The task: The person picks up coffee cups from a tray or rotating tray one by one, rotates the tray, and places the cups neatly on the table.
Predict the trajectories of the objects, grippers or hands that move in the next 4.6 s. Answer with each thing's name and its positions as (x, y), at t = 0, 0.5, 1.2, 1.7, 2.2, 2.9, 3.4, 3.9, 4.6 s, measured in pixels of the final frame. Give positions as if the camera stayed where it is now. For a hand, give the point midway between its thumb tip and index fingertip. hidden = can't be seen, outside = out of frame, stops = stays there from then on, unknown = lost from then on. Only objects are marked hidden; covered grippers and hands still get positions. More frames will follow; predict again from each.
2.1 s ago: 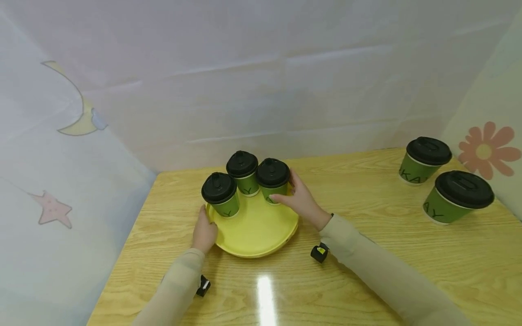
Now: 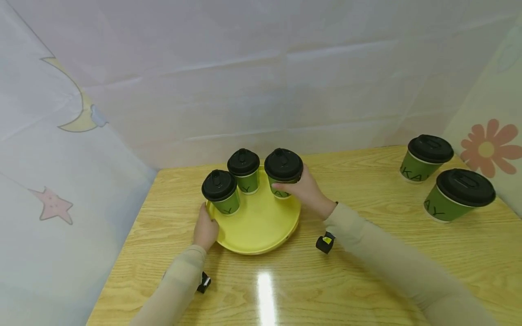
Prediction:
green coffee cup with black lid: (283, 173) (295, 166) (313, 163) (322, 162) (325, 161) (330, 161) (336, 162) stops
right hand: (285, 171) (296, 163) (316, 159) (325, 157) (329, 157) (335, 157) (341, 156) stops

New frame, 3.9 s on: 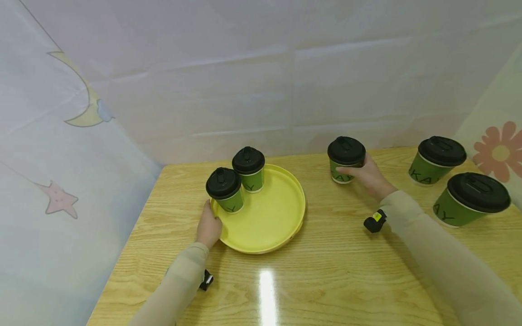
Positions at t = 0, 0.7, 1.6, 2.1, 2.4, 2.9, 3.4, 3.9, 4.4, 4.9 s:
green coffee cup with black lid: (345, 160) (344, 158) (343, 156) (343, 156) (343, 156) (342, 153) stops

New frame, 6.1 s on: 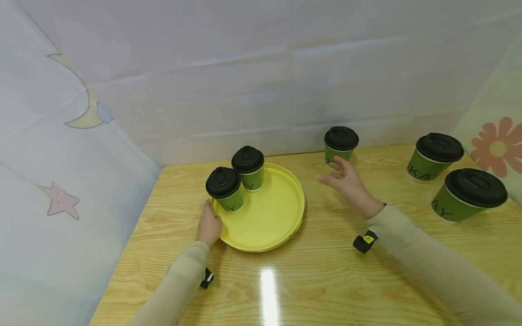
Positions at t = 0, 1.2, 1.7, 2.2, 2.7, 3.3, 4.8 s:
green coffee cup with black lid: (249, 168) (249, 168) (249, 168) (249, 168) (252, 168) (255, 168) (260, 168)
right hand: (334, 165) (311, 171) (305, 172) (301, 175) stops

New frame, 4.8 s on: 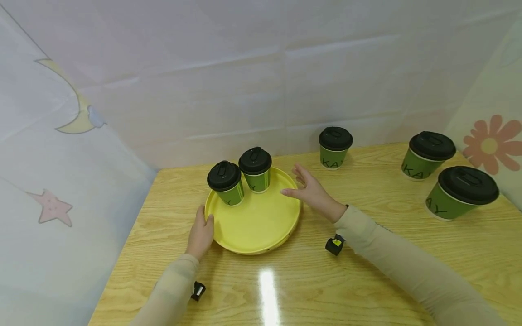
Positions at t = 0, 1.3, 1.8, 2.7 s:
green coffee cup with black lid: (256, 169) hidden hidden (266, 172)

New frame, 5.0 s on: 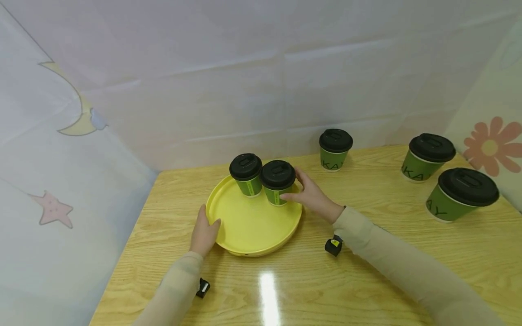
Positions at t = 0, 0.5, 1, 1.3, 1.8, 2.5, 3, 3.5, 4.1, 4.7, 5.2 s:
green coffee cup with black lid: (278, 182) (278, 183) (278, 183) (282, 181) (293, 175) (311, 176) (322, 176) (330, 178) (336, 178) (340, 181) (341, 183)
right hand: (293, 179) (283, 181) (285, 181) (288, 179) (299, 174) (316, 174) (325, 175) (332, 175) (336, 176) (341, 178) (346, 179)

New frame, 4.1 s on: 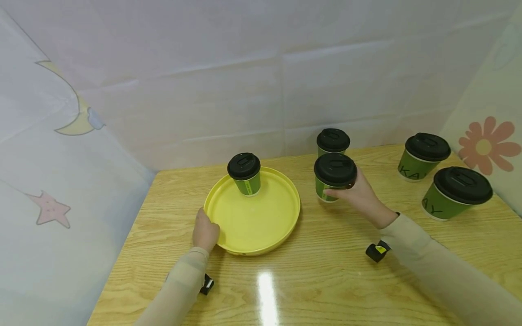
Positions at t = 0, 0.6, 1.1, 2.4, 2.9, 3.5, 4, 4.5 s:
right hand: (334, 175) (339, 177) (344, 178) (353, 184) (346, 179) stops

